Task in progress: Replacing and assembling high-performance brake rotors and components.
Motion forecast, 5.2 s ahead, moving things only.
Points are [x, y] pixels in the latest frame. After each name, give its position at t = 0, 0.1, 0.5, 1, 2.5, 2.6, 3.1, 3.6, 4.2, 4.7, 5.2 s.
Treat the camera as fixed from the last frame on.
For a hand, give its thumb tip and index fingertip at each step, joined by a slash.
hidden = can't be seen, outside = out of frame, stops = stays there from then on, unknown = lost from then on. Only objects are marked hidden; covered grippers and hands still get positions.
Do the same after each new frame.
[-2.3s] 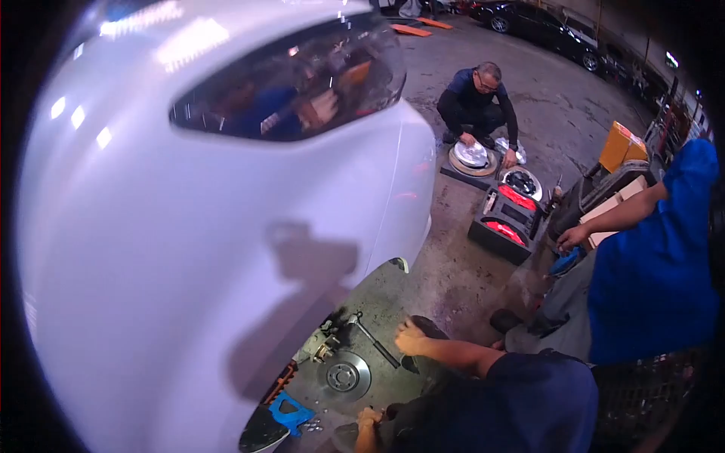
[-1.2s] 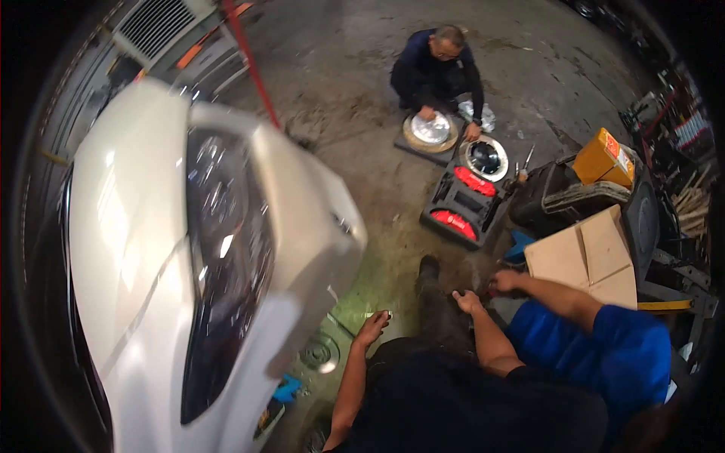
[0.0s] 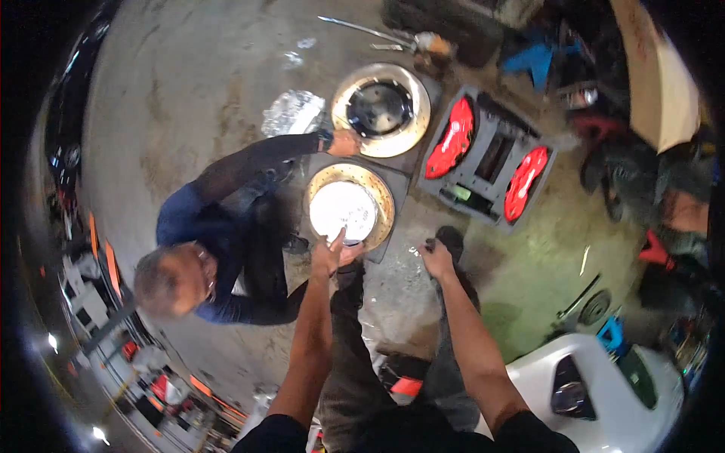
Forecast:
silver aluminum rotor hat: [343, 212] [343, 212] [335, 212] [339, 209] [319, 168] [319, 174] [353, 207] [442, 227] [424, 245] [452, 241] [455, 222]
clear plastic wrap: [343, 212] [343, 212] [335, 212] [339, 209] [319, 168] [321, 177] [353, 207] [442, 227] [426, 231] [452, 241] [455, 222]
left hand: [346, 240]/[335, 233] [333, 229]/[317, 214] [309, 193]/[308, 192] [323, 200]/[324, 200] [343, 201]/[321, 186] [340, 206]/[326, 194] [325, 240]/[332, 232] [396, 235]/[392, 226] [361, 180]/[360, 180] [418, 260]/[414, 254] [420, 247]/[418, 225]
right hand: [416, 244]/[431, 242] [399, 233]/[415, 228] [374, 223]/[398, 214] [384, 226]/[403, 220] [338, 236]/[348, 206] [345, 226]/[357, 204] [382, 217]/[382, 202] [454, 259]/[465, 245] [426, 281]/[434, 271] [464, 270]/[473, 262] [467, 245]/[467, 235]

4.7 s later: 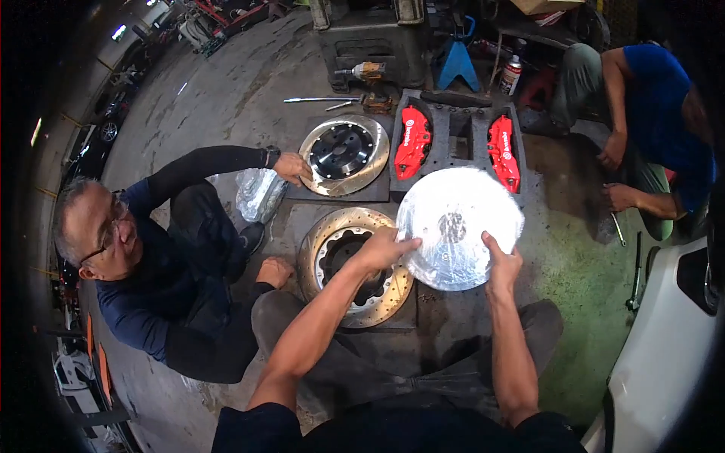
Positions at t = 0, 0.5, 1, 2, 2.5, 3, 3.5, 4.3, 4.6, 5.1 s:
silver aluminum rotor hat: [459, 228] [456, 214] [450, 228] [388, 254] [373, 325] [352, 327] [359, 335] [354, 338] [345, 349] [339, 354]
clear plastic wrap: [459, 228] [456, 214] [450, 228] [389, 242] [367, 326] [341, 324] [359, 335] [348, 338] [334, 353] [339, 354]
left hand: [421, 238]/[416, 247] [419, 228]/[405, 201] [404, 224]/[400, 222] [392, 297]/[365, 286] [335, 322]/[333, 313] [271, 310]/[272, 285] [304, 245]/[303, 231] [354, 380]/[334, 381] [310, 411]/[288, 406] [297, 396]/[296, 385]
right hand: [486, 234]/[493, 231] [477, 224]/[475, 226] [475, 235]/[473, 235] [397, 313]/[393, 269] [368, 341]/[378, 325] [372, 313]/[369, 301] [376, 352]/[381, 345] [362, 379]/[365, 360] [369, 391]/[389, 372] [387, 309]/[381, 300]

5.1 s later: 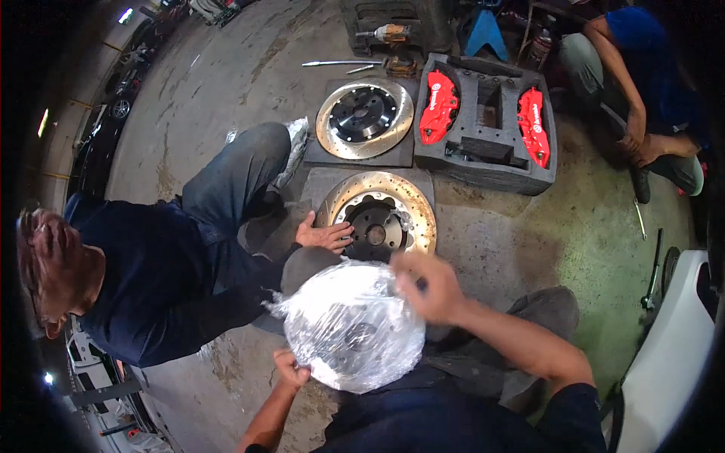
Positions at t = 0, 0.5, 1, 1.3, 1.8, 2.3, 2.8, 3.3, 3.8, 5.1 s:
silver aluminum rotor hat: [353, 326] [326, 338] [331, 335] [335, 335] [331, 329] [325, 330] [328, 329] [332, 334] [400, 335] [360, 352]
drilled brake rotor with black hub: [376, 226] [376, 233] [418, 250] [447, 263] [467, 262] [457, 248] [444, 239] [446, 238] [457, 266] [491, 307]
clear plastic wrap: [353, 326] [326, 338] [331, 335] [335, 335] [331, 329] [325, 330] [328, 329] [332, 334] hidden [358, 349]
left hand: [307, 370]/[307, 357] [292, 389]/[289, 371] [298, 387]/[294, 372] [300, 388]/[296, 371] [292, 380]/[289, 363] [290, 386]/[286, 364] [294, 381]/[292, 356] [314, 336]/[311, 319] [432, 294]/[426, 282] [308, 361]/[308, 335]
right hand: [407, 284]/[401, 274] [413, 286]/[404, 267] [462, 298]/[449, 277] [475, 322]/[471, 289] [442, 289]/[466, 247] [417, 255]/[433, 220] [385, 240]/[414, 203] [394, 230]/[410, 198] [444, 247]/[443, 232] [500, 348]/[500, 342]

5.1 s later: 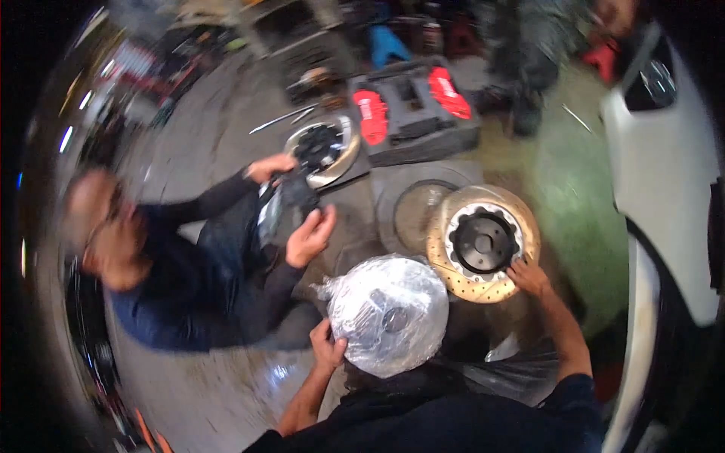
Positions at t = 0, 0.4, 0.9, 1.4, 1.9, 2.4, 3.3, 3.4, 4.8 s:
silver aluminum rotor hat: [389, 315] [386, 319] [381, 311] [391, 319] [432, 217] [434, 220] [432, 231] [433, 233] [431, 240]
drilled brake rotor with black hub: [484, 243] [482, 248] [508, 236] stops
clear plastic wrap: [385, 313] [380, 319] [373, 310] [385, 312] [429, 226] [434, 220] [432, 231] [433, 233] [431, 240]
left hand: [346, 338]/[339, 322] [372, 378]/[345, 364] [343, 379]/[350, 367] [340, 307]/[335, 294] [491, 391]/[476, 381] [431, 195]/[406, 176] [417, 167]/[402, 181] [419, 166]/[405, 181] [431, 192]/[405, 186]
right hand: [514, 276]/[511, 271] [478, 305]/[476, 283] [382, 383]/[379, 360] [425, 368]/[434, 302] [470, 175]/[489, 161] [467, 188]/[490, 155] [430, 230]/[434, 206] [430, 221]/[433, 198] [424, 270]/[435, 271]

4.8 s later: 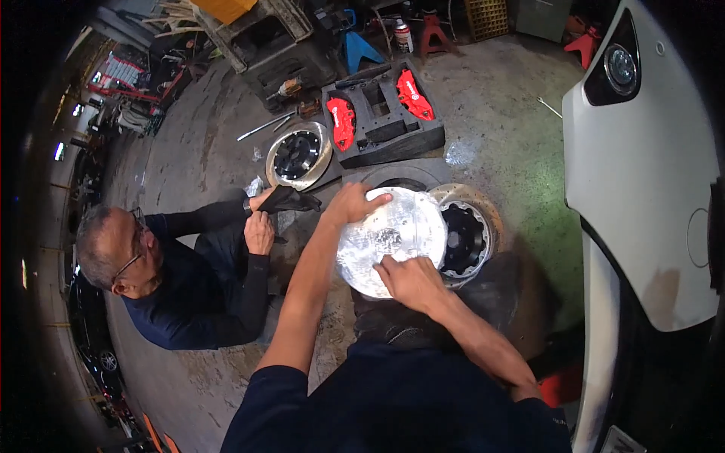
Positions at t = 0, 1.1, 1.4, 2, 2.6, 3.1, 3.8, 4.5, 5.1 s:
silver aluminum rotor hat: [390, 241] [379, 237] [379, 242] [331, 201] [323, 236] [335, 244] [384, 256] [370, 265] [372, 300]
clear plastic wrap: [390, 241] [426, 252] [408, 248] [380, 259] [373, 257] [372, 252] [467, 246] [452, 216] [398, 257]
left hand: [390, 198]/[370, 192] [378, 197]/[358, 195] [409, 201]/[403, 185] [286, 164]/[298, 159] [275, 199]/[301, 189] [282, 217]/[309, 219] [341, 224]/[333, 238] [418, 257]/[414, 230] [368, 317]/[351, 295]
right hand: [379, 269]/[391, 269] [441, 247]/[456, 225] [426, 228]/[428, 223] [445, 335]/[452, 333] [390, 242]/[397, 214] [349, 277]/[362, 273] [401, 260]/[404, 252] [416, 222]/[412, 212] [393, 252]/[398, 249]

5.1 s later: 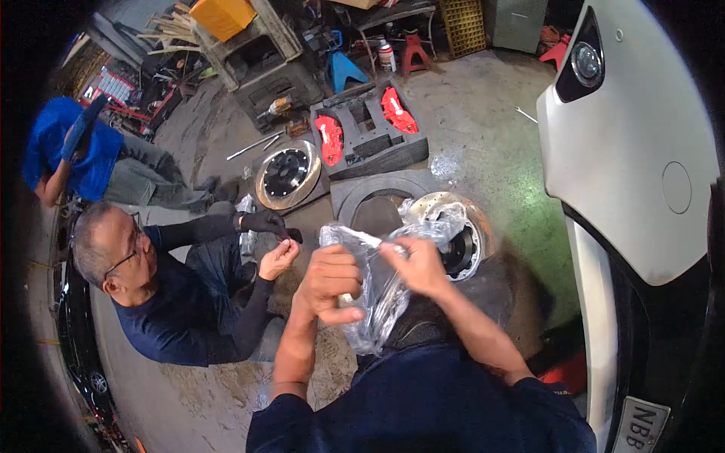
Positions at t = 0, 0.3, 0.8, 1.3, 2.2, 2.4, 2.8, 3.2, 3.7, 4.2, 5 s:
silver aluminum rotor hat: [368, 294] [315, 294] [357, 297] [347, 298] [398, 279] [397, 277] [407, 272] [405, 275] [403, 266] [400, 271] [401, 262]
clear plastic wrap: [391, 255] [397, 280] [436, 284] [435, 286] [475, 288] [483, 283] [444, 283] [469, 283] [472, 271] [481, 277] [484, 274]
left hand: [366, 311]/[347, 292] [275, 290]/[286, 279] [328, 303]/[329, 296] [323, 298]/[334, 299] [429, 286]/[434, 251] [422, 325]/[430, 286] [395, 280]/[399, 264] [377, 259]/[387, 247] [374, 237]/[376, 232] [422, 248]/[415, 227] [404, 323]/[408, 319]
right hand: [386, 252]/[390, 251] [443, 247]/[454, 260] [509, 234]/[510, 252] [523, 266]/[525, 269] [454, 283]/[449, 291] [452, 300]/[452, 296] [465, 293]/[465, 286] [509, 273]/[505, 271] [497, 266]/[506, 272] [469, 285]/[492, 274] [430, 269]/[448, 269]

